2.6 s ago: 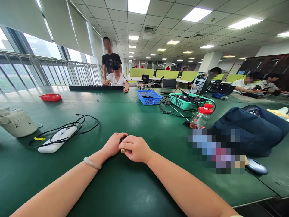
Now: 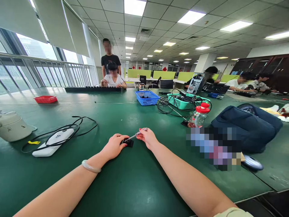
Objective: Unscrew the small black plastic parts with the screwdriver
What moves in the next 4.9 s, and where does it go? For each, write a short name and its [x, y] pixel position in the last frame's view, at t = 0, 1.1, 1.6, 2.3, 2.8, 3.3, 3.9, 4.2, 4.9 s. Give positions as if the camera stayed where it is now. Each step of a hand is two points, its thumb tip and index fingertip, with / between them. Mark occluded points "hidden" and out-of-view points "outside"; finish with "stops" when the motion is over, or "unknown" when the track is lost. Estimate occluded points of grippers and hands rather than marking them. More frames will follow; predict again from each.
screwdriver with clear red handle: [135, 135] [135, 135] [141, 130] stops
right hand: [139, 128]/[142, 130] [133, 136]/[133, 135] [143, 124]/[144, 125] [141, 126]/[143, 127] [143, 125]/[146, 126] [142, 124]/[145, 127] [143, 127]/[145, 127] [142, 128]/[143, 129] [143, 124]/[146, 126]

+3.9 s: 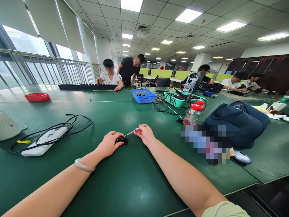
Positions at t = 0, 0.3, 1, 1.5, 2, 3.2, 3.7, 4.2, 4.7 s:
right hand: [138, 124]/[141, 125] [137, 125]/[138, 126] [139, 122]/[141, 124] [139, 124]/[141, 124] [140, 126]/[140, 126] [138, 121]/[140, 122] [134, 122]/[137, 124] [134, 124]/[135, 122] [129, 131]/[127, 128]

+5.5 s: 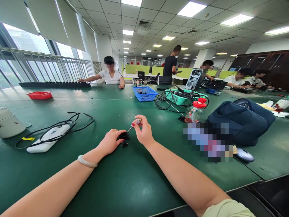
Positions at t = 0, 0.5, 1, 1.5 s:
screwdriver with clear red handle: [134, 124] [125, 129] [135, 121] [137, 123]
left hand: [123, 139]/[126, 131] [123, 138]/[126, 135] [115, 131]/[122, 125] [117, 131]/[116, 133]
right hand: [133, 124]/[132, 119] [127, 131]/[120, 125] [136, 122]/[137, 117] [138, 122]/[138, 118]

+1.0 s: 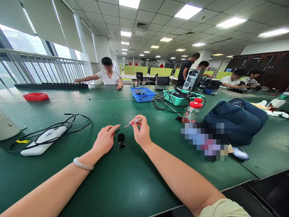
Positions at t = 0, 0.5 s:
left hand: [112, 133]/[119, 126] [115, 133]/[114, 134]

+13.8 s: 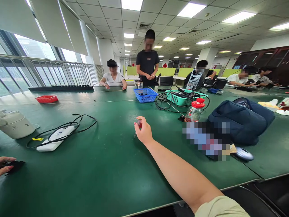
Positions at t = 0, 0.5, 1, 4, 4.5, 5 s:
small black plastic part: hidden hidden [46, 157] hidden hidden [67, 150]

